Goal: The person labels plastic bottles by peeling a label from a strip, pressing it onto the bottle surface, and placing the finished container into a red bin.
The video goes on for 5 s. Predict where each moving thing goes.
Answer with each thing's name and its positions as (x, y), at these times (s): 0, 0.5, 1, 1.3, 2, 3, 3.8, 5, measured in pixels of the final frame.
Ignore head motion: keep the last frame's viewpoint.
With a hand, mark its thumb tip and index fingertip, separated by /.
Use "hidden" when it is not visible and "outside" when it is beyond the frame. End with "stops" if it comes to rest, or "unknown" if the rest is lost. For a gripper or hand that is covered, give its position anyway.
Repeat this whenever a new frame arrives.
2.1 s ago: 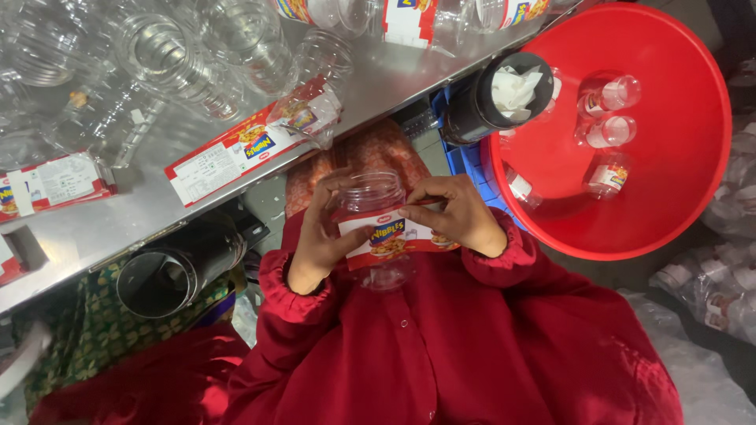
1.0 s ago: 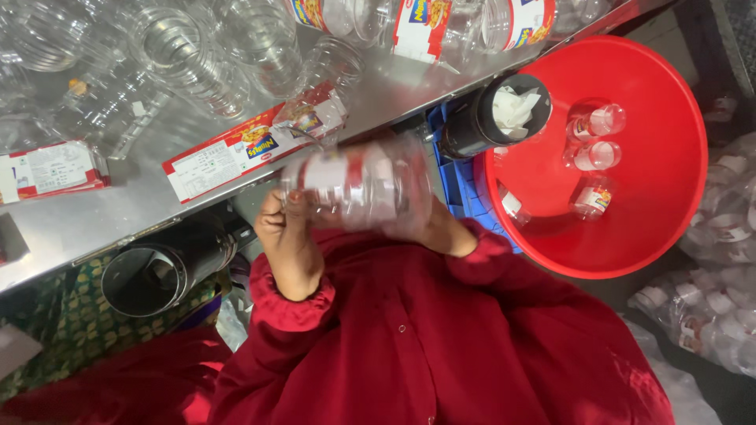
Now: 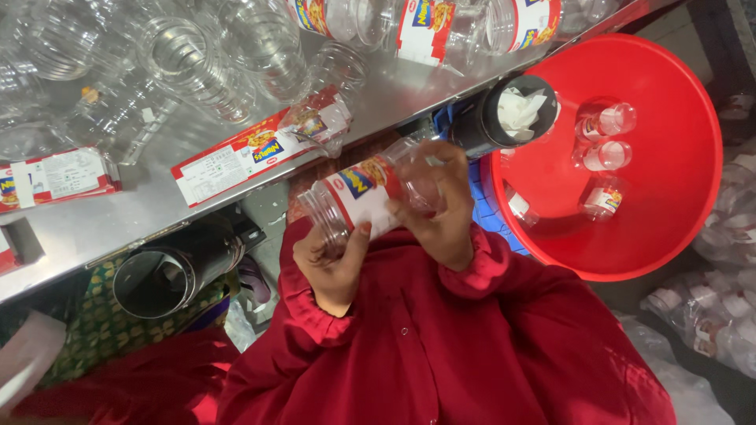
clear plastic jar: (372, 195) (597, 83) (587, 168) stops
red and white Nibbles label: (364, 195) (595, 100) (589, 172) stops
clear plastic jar: (326, 97) (326, 97) (326, 107) (340, 124) (323, 67) (357, 65) stops
red and white Nibbles label: (261, 150) (261, 150) (261, 150) (261, 150) (261, 150) (261, 150) (249, 143) (210, 211)
left hand: (361, 229)/(351, 230) (348, 182)/(292, 150) (340, 156)/(295, 116) (349, 171)/(304, 136) (341, 129)/(289, 92) (340, 132)/(327, 109) (307, 130)/(279, 115) (260, 212)/(232, 222)
right hand: (389, 203)/(405, 169) (607, 145)/(623, 110) (611, 164)/(603, 155) (521, 119)/(536, 101) (428, 82)/(447, 17) (435, 95)/(460, 56) (365, 131)/(369, 115) (334, 149)/(326, 123)

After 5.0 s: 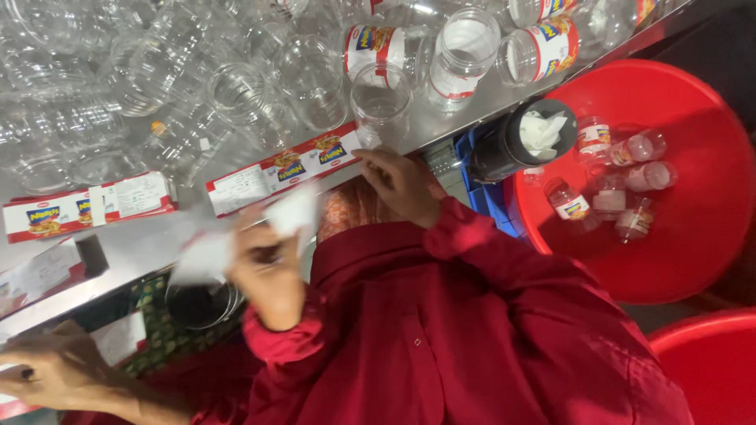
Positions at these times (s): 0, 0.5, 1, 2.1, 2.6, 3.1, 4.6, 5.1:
red and white Nibbles label: (254, 233) (364, 230) (359, 246) (328, 217) (337, 206) (357, 191) (393, 249) (385, 236)
left hand: (295, 234)/(271, 243) (373, 239)/(371, 234) (377, 247)/(375, 238) (306, 246)/(249, 208) (336, 236)/(303, 191) (367, 238)/(345, 196) (389, 265)/(362, 227) (386, 257)/(359, 216)
right hand: (362, 175)/(355, 152) (378, 224)/(376, 206) (387, 224)/(385, 223) (364, 252)/(352, 226) (374, 232)/(378, 210) (380, 237)/(380, 224) (390, 270)/(391, 251) (399, 260)/(398, 246)

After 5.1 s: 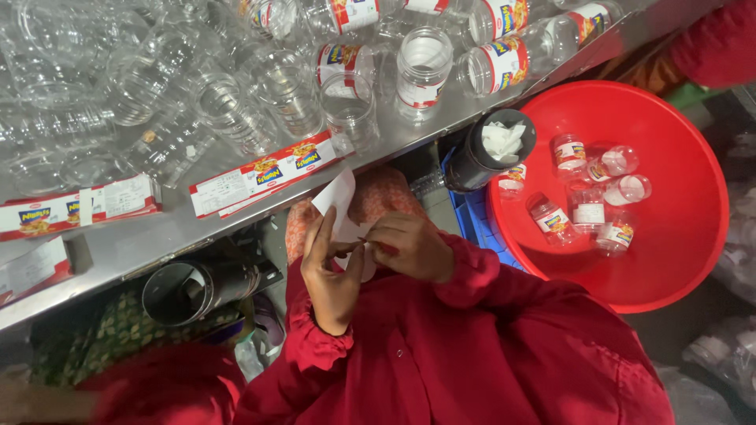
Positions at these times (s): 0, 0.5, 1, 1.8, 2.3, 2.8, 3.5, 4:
clear plastic jar: (348, 112) (348, 112) (348, 112) (348, 112) (348, 112) (348, 112) (352, 162) (373, 242)
red and white Nibbles label: (340, 210) (343, 202) (341, 199) (333, 193) (368, 203) (395, 250) (475, 193) (413, 247)
white backing paper strip: hidden hidden hidden (502, 140) (532, 136) stops
left hand: (359, 248)/(332, 208) (359, 242)/(342, 201) (357, 236)/(340, 195) (317, 226)/(303, 184) (332, 230)/(326, 182) (357, 240)/(373, 215) (349, 166)/(304, 130) (349, 220)/(352, 193)
right hand: (372, 252)/(370, 238) (369, 250)/(367, 232) (370, 240)/(366, 228) (518, 141)/(511, 130) (482, 137)/(471, 134) (412, 237)/(398, 233) (476, 177)/(473, 179) (421, 225)/(419, 222)

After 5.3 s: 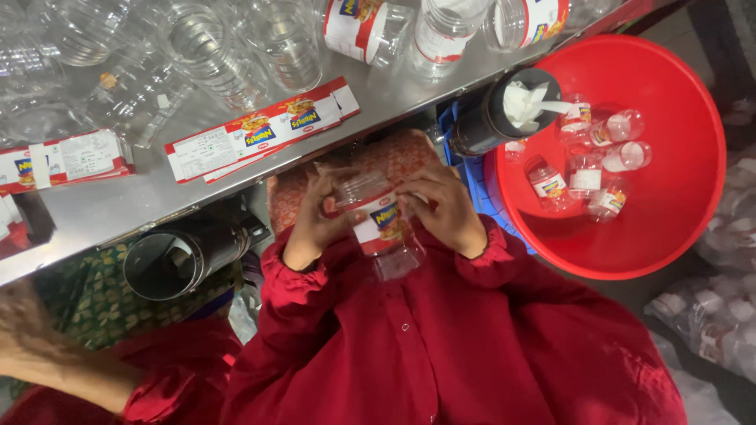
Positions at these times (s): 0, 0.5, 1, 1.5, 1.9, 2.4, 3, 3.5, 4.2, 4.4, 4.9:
clear plastic jar: (380, 224) (338, 155) (356, 176) (367, 182) (474, 105) (634, 158) (654, 121) stops
red and white Nibbles label: (382, 221) (342, 176) (350, 180) (362, 183) (492, 118) (629, 158) (655, 120) stops
red and white Nibbles label: (255, 130) (255, 130) (255, 130) (255, 130) (255, 130) (264, 128) (256, 121) (129, 163) (237, 128) (244, 141) (291, 170)
left hand: (362, 216)/(352, 192) (283, 185)/(299, 192) (322, 197)/(325, 208) (356, 212)/(342, 220) (329, 186)/(312, 165) (320, 138)/(322, 127) (267, 127)/(253, 139) (126, 175)/(92, 181) (229, 142)/(225, 141) (240, 152)/(239, 160) (279, 176)/(271, 193)
right hand: (402, 201)/(400, 188) (381, 207)/(387, 176) (389, 209)/(381, 196) (386, 181)/(396, 150) (522, 137)/(552, 85) (644, 160)/(623, 150) (353, 147)/(349, 115) (318, 121)/(311, 76) (332, 145)/(329, 100) (333, 137)/(330, 95) (344, 130)/(338, 100)

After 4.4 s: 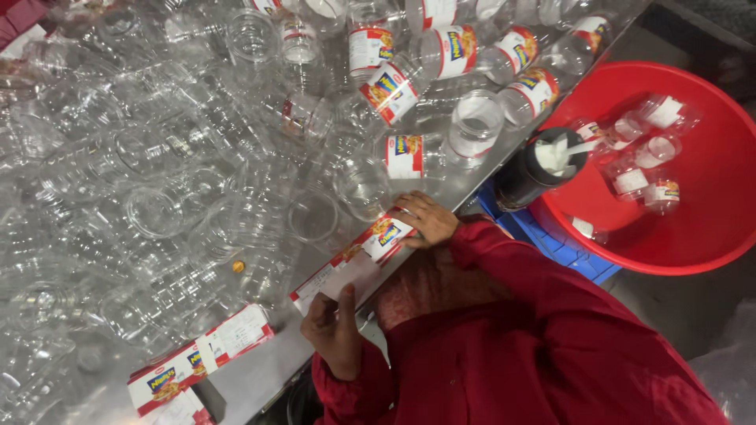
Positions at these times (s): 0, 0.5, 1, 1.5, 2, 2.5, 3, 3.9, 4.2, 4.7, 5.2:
red and white Nibbles label: (348, 279) (390, 294) (425, 302) (424, 312) (430, 301) (448, 304) (350, 285) (410, 268) (419, 268) (393, 264) (422, 270)
left hand: (347, 288)/(348, 296) (381, 299)/(377, 315) (418, 303)/(413, 300) (424, 304)/(425, 294) (422, 299)/(418, 289) (431, 304)/(425, 295) (338, 299)/(298, 286) (428, 304)/(399, 266) (433, 305)/(411, 268) (415, 295)/(386, 266) (428, 306)/(420, 271)
right hand: (402, 244)/(392, 212) (421, 245)/(410, 225) (421, 288)/(411, 268) (427, 303)/(419, 290) (464, 255)/(456, 256) (464, 260)/(462, 265) (427, 297)/(419, 280) (438, 292)/(433, 287) (436, 298)/(438, 295) (449, 279)/(440, 272) (438, 301)/(437, 296)

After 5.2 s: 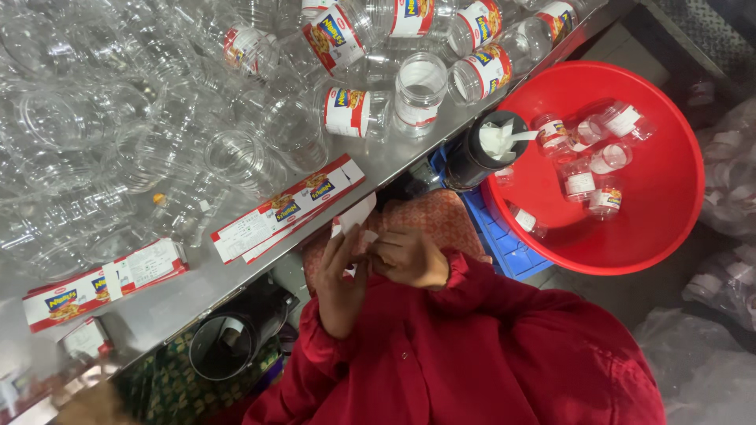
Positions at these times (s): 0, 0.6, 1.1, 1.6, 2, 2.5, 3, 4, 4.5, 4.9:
red and white Nibbles label: (356, 224) (332, 219) (347, 226) (360, 238) (385, 264) (413, 240) (434, 211) (394, 288) (386, 290) (381, 284)
clear plastic jar: hidden hidden hidden hidden hidden (174, 152) (260, 230) (380, 294) (379, 294) (382, 288)
white backing paper strip: (371, 238) (491, 138) (496, 133) hidden hidden hidden hidden hidden hidden hidden
left hand: (363, 262)/(354, 226) (328, 251)/(311, 215) (316, 246)/(316, 209) (336, 262)/(339, 221) (354, 280)/(367, 256) (187, 166)/(180, 173) (222, 245)/(234, 249) (372, 294)/(360, 249) (370, 294)/(360, 251) (361, 287)/(352, 247)
right hand: (373, 258)/(372, 252) (492, 137)/(482, 146) (507, 124)/(511, 113) (387, 225)/(371, 213) (391, 251)/(383, 251) (414, 209)/(405, 211) (436, 190)/(435, 194) (404, 264)/(405, 260) (397, 266)/(401, 257) (400, 260)/(393, 249)

